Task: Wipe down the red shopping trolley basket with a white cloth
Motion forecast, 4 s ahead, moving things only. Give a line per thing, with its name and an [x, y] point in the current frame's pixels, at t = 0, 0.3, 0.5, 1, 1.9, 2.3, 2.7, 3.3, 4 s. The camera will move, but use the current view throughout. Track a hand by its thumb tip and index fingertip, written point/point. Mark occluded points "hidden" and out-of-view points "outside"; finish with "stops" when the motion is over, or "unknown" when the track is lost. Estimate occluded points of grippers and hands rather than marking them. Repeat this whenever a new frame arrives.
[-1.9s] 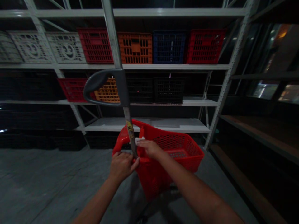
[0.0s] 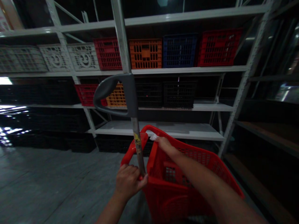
red shopping trolley: [178, 180] [177, 182] [177, 180] [183, 181] [182, 181] [176, 177] [174, 174] [180, 173] [177, 171]
white cloth: [152, 135] [153, 134] [153, 140] [165, 169] [165, 166] [214, 175] [201, 171] [174, 166] [222, 173]
left hand: [145, 173]/[139, 176] [146, 173]/[140, 176] [147, 169]/[140, 172] [146, 166]/[140, 168] [147, 164]/[140, 165] [144, 163]/[137, 164] [142, 161]/[136, 160] [148, 161]/[141, 162] [148, 159]/[141, 161]
right hand: [155, 141]/[153, 142] [156, 138]/[153, 139] [155, 147]/[152, 146] [170, 180]/[163, 173] [172, 175]/[165, 168] [223, 187]/[214, 180] [210, 185]/[202, 177] [175, 176]/[170, 171] [227, 179]/[222, 174]

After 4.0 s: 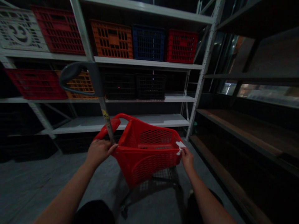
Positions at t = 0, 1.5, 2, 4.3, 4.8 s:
white cloth: [180, 147] [145, 202] [140, 206] [149, 170] [139, 177]
left hand: [117, 146]/[110, 149] [146, 201]/[148, 204] [143, 203]/[144, 203] [128, 181]/[124, 181] [139, 176]/[144, 173]
right hand: [182, 150]/[180, 148] [144, 137]/[145, 139] [144, 140]/[144, 142] [161, 157]/[159, 157] [144, 170]/[146, 173]

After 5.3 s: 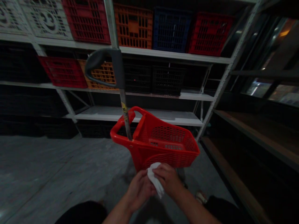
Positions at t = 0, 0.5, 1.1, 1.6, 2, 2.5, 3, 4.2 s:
white cloth: [156, 178] [152, 146] [147, 147] [147, 144] [142, 142] [140, 140] [146, 143] [143, 141]
left hand: [152, 169]/[160, 171] [129, 136]/[128, 131] [130, 134]/[128, 136] [130, 134]/[128, 135] [129, 134]/[126, 135] stops
right hand: [154, 175]/[149, 174] [153, 146]/[151, 144] [147, 143]/[143, 142] [148, 146]/[147, 144] [144, 144]/[140, 142] [141, 141]/[136, 139] [149, 144]/[145, 142] [146, 143]/[145, 142]

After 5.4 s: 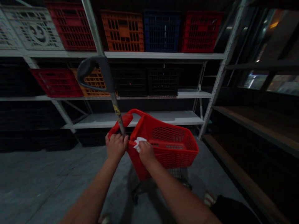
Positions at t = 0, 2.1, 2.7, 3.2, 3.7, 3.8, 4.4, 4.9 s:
red shopping trolley: [159, 146] [152, 145] [144, 146] [143, 146] [143, 146] [143, 146] [144, 147] [146, 149]
white cloth: [139, 143] [187, 153] [177, 153] [170, 166] [172, 163] [172, 163] [174, 164] [179, 156]
left hand: [128, 138]/[126, 139] [121, 134]/[113, 128] [167, 156]/[164, 159] [161, 157]/[158, 162] [163, 157]/[161, 162] [163, 158]/[161, 163] [161, 162]/[159, 168] [162, 166]/[160, 171]
right hand: [140, 146]/[137, 145] [191, 155]/[187, 152] [182, 156]/[178, 155] [173, 170]/[169, 170] [176, 167]/[173, 164] [176, 166]/[173, 164] [177, 163]/[174, 162] [184, 161]/[179, 159]

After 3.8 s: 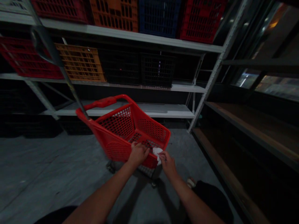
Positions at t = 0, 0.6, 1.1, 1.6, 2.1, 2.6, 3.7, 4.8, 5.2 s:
red shopping trolley: [129, 137] [131, 138] [132, 139] [138, 139] [138, 138] [138, 137] [138, 135] [133, 141] [134, 142]
white cloth: [158, 154] [159, 154] [166, 147] [170, 147] [155, 156] [159, 154] [168, 143] [157, 155] [155, 155]
left hand: [149, 149]/[147, 153] [147, 153]/[145, 158] [147, 156]/[145, 161] [144, 155]/[141, 160] [138, 154]/[135, 158] [139, 153]/[136, 157] [154, 166]/[149, 160] [140, 166]/[136, 165] [150, 165]/[146, 160]
right hand: [161, 157]/[159, 155] [163, 154]/[160, 153] [170, 152]/[165, 150] [173, 152]/[169, 149] [160, 163]/[156, 155] [163, 159]/[158, 154] [172, 148]/[167, 145] [162, 158]/[159, 155] [155, 156]/[156, 155]

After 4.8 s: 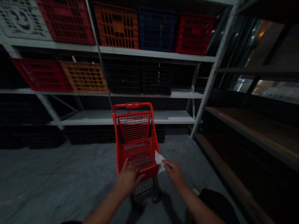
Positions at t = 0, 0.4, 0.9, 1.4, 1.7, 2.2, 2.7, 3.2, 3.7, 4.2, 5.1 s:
red shopping trolley: [136, 147] [137, 148] [135, 148] [136, 147] [137, 148] [140, 148] [139, 149] [137, 152] [134, 154] [134, 154] [137, 153]
white cloth: [160, 161] [158, 161] [155, 144] [156, 154] [156, 146] [156, 153] [151, 172] [155, 141] [145, 157] [158, 133] [169, 127]
left hand: [143, 172]/[140, 171] [153, 170]/[149, 166] [150, 172]/[145, 171] [151, 176]/[145, 173] [148, 180]/[143, 176] [145, 180]/[140, 177] [141, 182]/[138, 178] [137, 192]/[132, 186] [135, 181]/[129, 177] [137, 171]/[136, 173] [138, 175]/[137, 175]
right hand: [165, 163]/[162, 160] [158, 161]/[159, 161] [154, 142]/[155, 144] [155, 151]/[155, 152] [156, 146]/[155, 146] [156, 154]/[155, 152] [147, 177]/[148, 177] [156, 142]/[156, 142] [144, 160]/[143, 161] [158, 134]/[158, 136] [168, 127]/[168, 127]

